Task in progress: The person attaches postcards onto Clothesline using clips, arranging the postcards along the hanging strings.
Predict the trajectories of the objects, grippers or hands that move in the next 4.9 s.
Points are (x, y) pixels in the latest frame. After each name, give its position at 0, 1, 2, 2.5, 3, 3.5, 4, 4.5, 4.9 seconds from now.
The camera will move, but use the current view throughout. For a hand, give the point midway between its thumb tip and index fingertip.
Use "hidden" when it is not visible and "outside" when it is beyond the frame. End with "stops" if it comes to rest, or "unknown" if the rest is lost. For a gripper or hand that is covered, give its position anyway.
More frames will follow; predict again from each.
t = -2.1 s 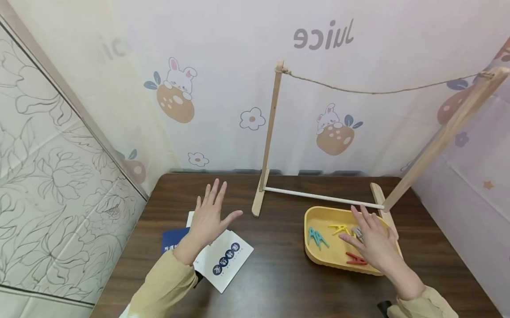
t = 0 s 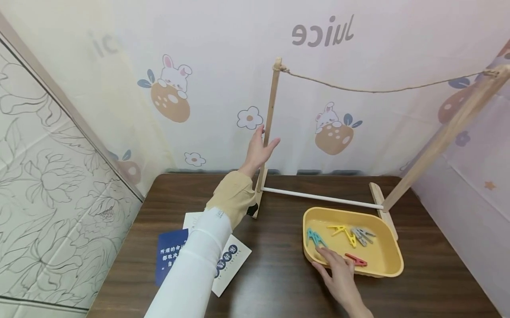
wooden clothesline rack with string: (338, 150) (336, 150) (320, 151) (307, 152) (295, 152) (288, 153) stops
yellow plastic basket: (351, 241) (349, 244) (341, 244) (329, 242) (322, 242) (313, 241) stops
left hand: (278, 130) (273, 135) (256, 147) (239, 153) (228, 155) (219, 157) stops
right hand: (323, 259) (319, 266) (309, 267) (300, 268) (293, 270) (285, 270) (281, 271) (283, 269) (288, 265)

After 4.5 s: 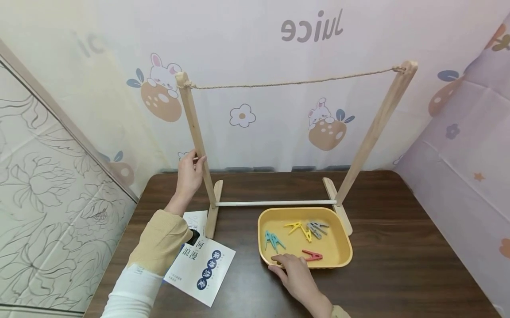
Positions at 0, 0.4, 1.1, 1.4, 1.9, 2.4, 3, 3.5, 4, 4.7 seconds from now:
left hand: (211, 154) (208, 157) (222, 182) (236, 198) (252, 223) (264, 243) (270, 252) stops
right hand: (277, 266) (282, 262) (304, 244) (310, 237) (317, 230) stops

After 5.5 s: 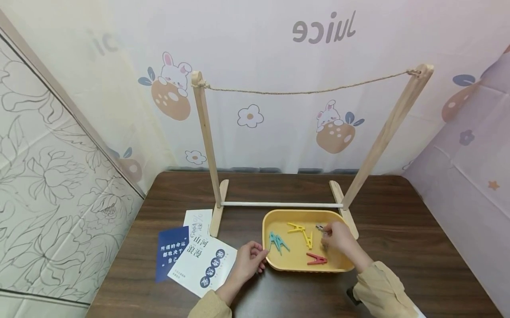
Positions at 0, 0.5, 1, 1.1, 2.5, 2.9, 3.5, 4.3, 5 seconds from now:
gray clothespin: (325, 234) (321, 242) (320, 244) (320, 245) (316, 249) (316, 249) (316, 248) (316, 248) (318, 241)
left hand: (274, 253) (259, 251) (237, 254) (232, 255) (219, 263) (219, 265) (221, 263) (219, 265) (216, 260)
right hand: (332, 238) (328, 243) (329, 244) (330, 244) (330, 249) (330, 249) (329, 249) (329, 249) (333, 241)

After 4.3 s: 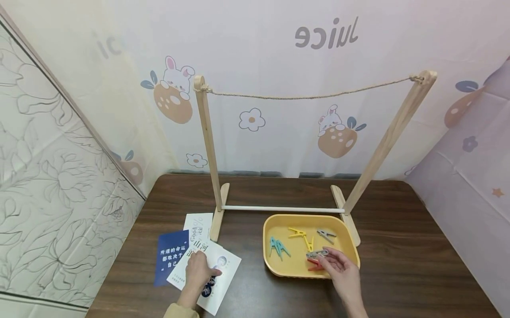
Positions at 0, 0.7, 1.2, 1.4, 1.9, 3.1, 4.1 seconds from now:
white postcard with blue circles: (213, 276) (215, 278) (217, 279) (218, 276) (222, 259) (230, 203) (231, 165)
gray clothespin: (317, 254) (319, 246) (313, 232) (308, 226) (301, 202) (267, 139) (238, 90)
left hand: (220, 270) (217, 265) (219, 266) (220, 263) (220, 248) (224, 200) (223, 161)
right hand: (331, 255) (335, 246) (326, 231) (323, 224) (314, 201) (276, 134) (243, 80)

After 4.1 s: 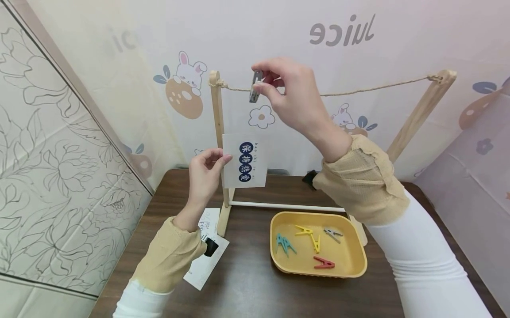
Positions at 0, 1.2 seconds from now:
white postcard with blue circles: (245, 161) (244, 129)
gray clothespin: (256, 86) (244, 76)
left hand: (235, 156) (234, 123)
right hand: (261, 76) (249, 61)

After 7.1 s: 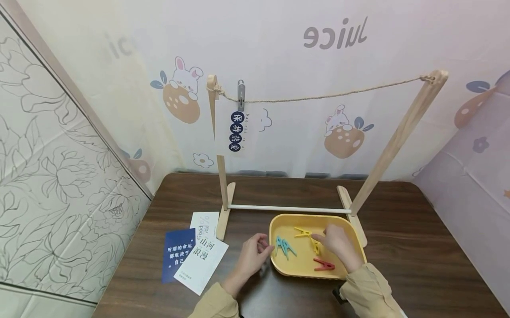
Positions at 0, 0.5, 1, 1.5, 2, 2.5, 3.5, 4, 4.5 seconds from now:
left hand: (278, 243) (280, 247) (280, 248) (280, 248) (281, 248) (280, 249) (266, 245) (246, 247) (224, 248)

